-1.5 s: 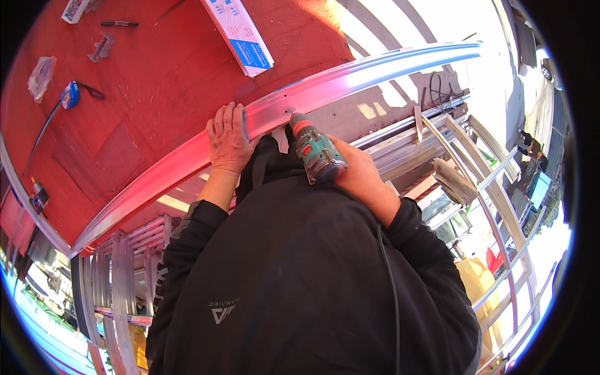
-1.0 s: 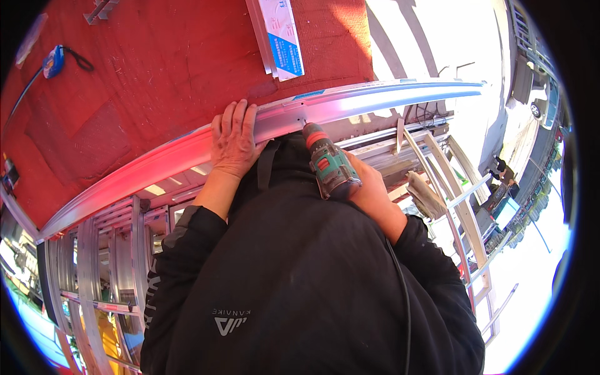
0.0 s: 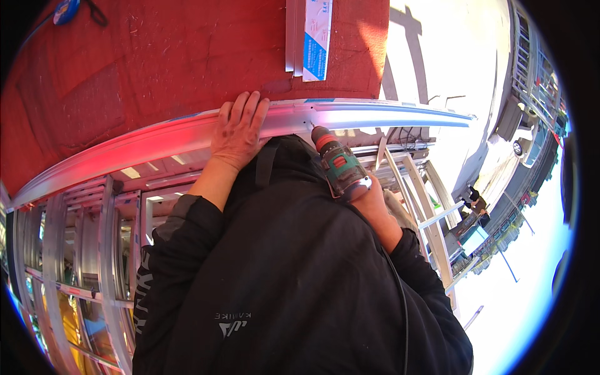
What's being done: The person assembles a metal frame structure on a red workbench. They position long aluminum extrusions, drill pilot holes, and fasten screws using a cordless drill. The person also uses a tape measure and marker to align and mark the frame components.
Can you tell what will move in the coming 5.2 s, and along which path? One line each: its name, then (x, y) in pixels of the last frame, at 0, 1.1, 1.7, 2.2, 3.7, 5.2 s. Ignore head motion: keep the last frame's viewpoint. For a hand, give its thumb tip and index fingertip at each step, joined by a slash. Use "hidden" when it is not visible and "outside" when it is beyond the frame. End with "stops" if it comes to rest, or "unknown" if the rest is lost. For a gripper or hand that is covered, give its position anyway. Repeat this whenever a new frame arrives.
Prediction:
green cordless drill: (341, 167) (339, 167) (329, 172) (324, 173) (327, 167) (345, 147)
right hand: (332, 193)/(339, 164) (334, 190)/(343, 155) (319, 190)/(326, 170) (314, 192)/(322, 173) (326, 184)/(336, 156) (334, 171)/(344, 145)

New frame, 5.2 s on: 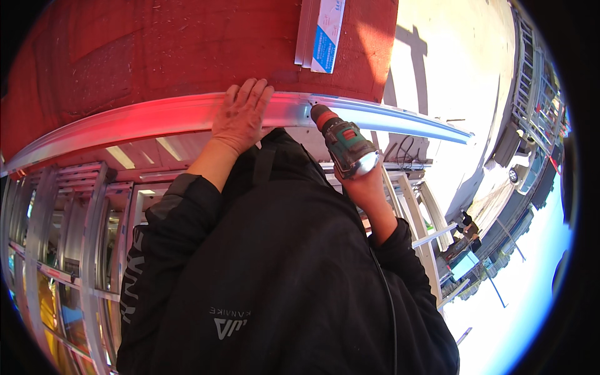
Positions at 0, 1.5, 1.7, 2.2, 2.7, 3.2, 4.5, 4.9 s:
green cordless drill: (346, 144) (337, 148) (346, 145) (341, 144) (355, 155) (193, 44) (148, 28) (148, 28)
long aluminum frame rail: (277, 109) (245, 106) (247, 107) (252, 108) (263, 109) (171, 110) (255, 102) (255, 102)
aluminum crossbar with blue-white film: (321, 36) (321, 36) (321, 36) (321, 36) (321, 36) (321, 36) outside outside
left hand: (268, 123)/(270, 87) (270, 116)/(278, 91) (270, 117)/(279, 92) (273, 127)/(276, 91) (270, 126)/(271, 89) (282, 115)/(275, 81) (293, 67)/(295, 56) (295, 67)/(300, 58)
right hand: (333, 168)/(345, 143) (331, 172)/(346, 141) (335, 169)/(345, 142) (340, 169)/(348, 134) (358, 175)/(358, 148) (229, 46)/(185, 17) (310, 68)/(312, 65) (313, 69)/(313, 64)

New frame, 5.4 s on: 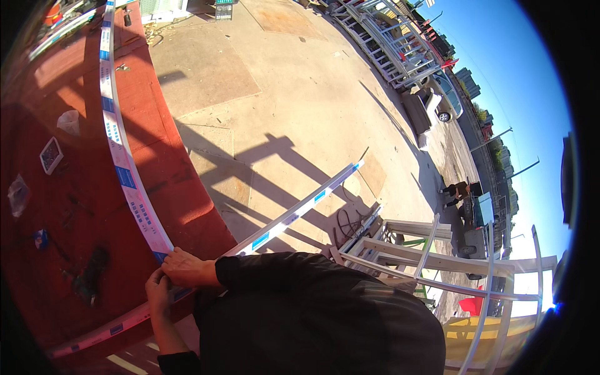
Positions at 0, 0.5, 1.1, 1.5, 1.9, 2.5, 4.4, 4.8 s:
long aluminum frame rail: (141, 314) (177, 295) (156, 301) (160, 309) (157, 311) (153, 316) (148, 316) (148, 316)
aluminum crossbar with blue-white film: (114, 136) (110, 108) (149, 222) (150, 220) (150, 227) (147, 227) (144, 246) (146, 243)
left hand: (167, 275)/(170, 266) (169, 271)/(171, 268) (168, 295)/(185, 295) (170, 297)/(182, 297) (174, 296)/(184, 293) (177, 295)/(187, 292) (196, 298)/(196, 288) (178, 271)/(174, 267)
right hand: (172, 275)/(172, 270) (152, 242)/(156, 241) (154, 249)/(163, 236) (157, 248)/(166, 234) (173, 260)/(179, 251) (174, 258)/(181, 251) (179, 258)/(177, 244) (182, 259)/(183, 246)

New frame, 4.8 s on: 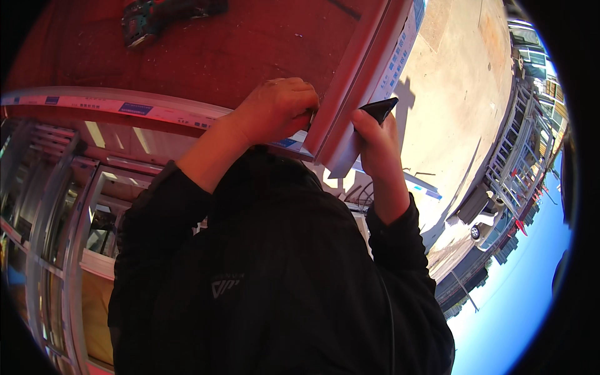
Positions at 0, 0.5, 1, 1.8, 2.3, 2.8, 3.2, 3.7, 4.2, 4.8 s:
long aluminum frame rail: (206, 115) (206, 115) (223, 122) (225, 122) (202, 115) (95, 98) stops
aluminum crossbar with blue-white film: (373, 61) (340, 43) (338, 37) (333, 46) outside outside outside outside stops
left hand: (306, 105)/(309, 98) (155, 125)/(169, 126) (247, 116)/(266, 123) (256, 118)/(268, 121) (257, 113)/(269, 119) (154, 116)/(155, 119) (68, 119)/(72, 118) unknown
right hand: (354, 113)/(349, 95) (304, 89)/(320, 86) (299, 89)/(314, 85) (290, 98)/(313, 87) (291, 95)/(310, 86) (309, 99)/(314, 92) (336, 98)/(350, 93) (109, 45)/(116, 49) (61, 107)/(71, 117) (42, 84)/(52, 69)

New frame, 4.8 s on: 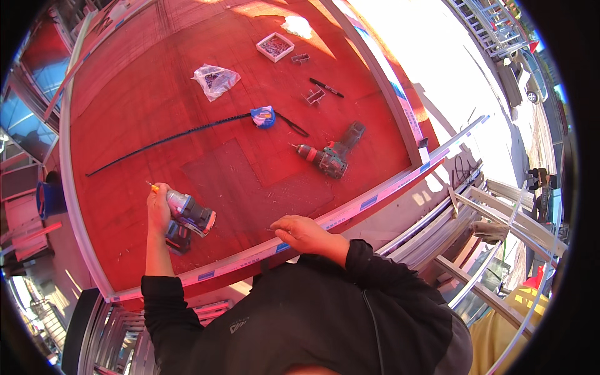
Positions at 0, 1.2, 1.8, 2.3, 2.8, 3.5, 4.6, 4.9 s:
blue impact driver with yellow-taped bit: (186, 217) (354, 212) (357, 220) (372, 225) (425, 251) (442, 239) (415, 240) (414, 241)
blue screw: hidden hidden hidden hidden (374, 143) (435, 194) (424, 194) (423, 197)
left hand: (162, 184)/(169, 191) (218, 82)/(217, 76) (207, 81)/(206, 79) (326, 147)/(327, 144) (375, 146)/(373, 142) (436, 187)/(432, 185) (426, 191)/(424, 188) (425, 190)/(425, 191)
right hand: (277, 235)/(273, 224) (337, 220)/(334, 203) (334, 230)/(332, 213) (355, 232)/(358, 213) (410, 258)/(414, 243) (431, 240)/(438, 225) (417, 240)/(417, 228) (416, 240)/(416, 228)

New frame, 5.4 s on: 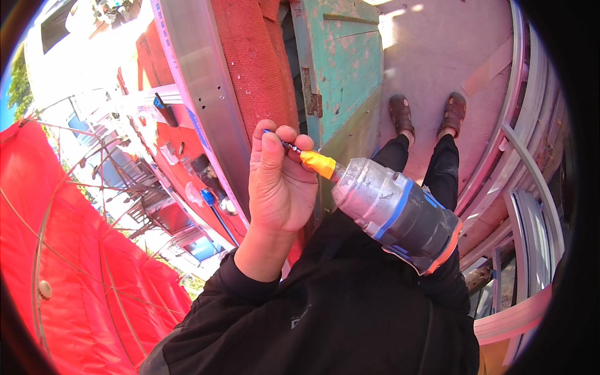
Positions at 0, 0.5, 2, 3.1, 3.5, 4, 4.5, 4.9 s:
long aluminum frame rail: (220, 127) (220, 127) (215, 121) (236, 121) (239, 119) (257, 170) (267, 179) (267, 179)
blue impact driver with yellow-taped bit: (396, 214) (383, 182) (342, 147) (330, 138) (331, 137) (369, 119) (411, 195) (382, 232)
blue screw: (274, 137) (262, 117) (229, 107) (244, 124) (244, 123) hidden hidden hidden
left hand: (259, 142)/(264, 125) (264, 154)/(273, 127) (190, 90)/(201, 86) (212, 99)/(210, 87) (212, 98)/(210, 82) (229, 86)/(216, 72) (165, 124)/(155, 123) (163, 131)/(163, 128)
right hand: (377, 231)/(376, 189) (366, 198)/(359, 161) (326, 152)/(316, 121) (320, 135)/(310, 105) (325, 133)/(305, 103) (350, 142)/(342, 108) (386, 216)/(396, 176) (361, 249)/(378, 216)

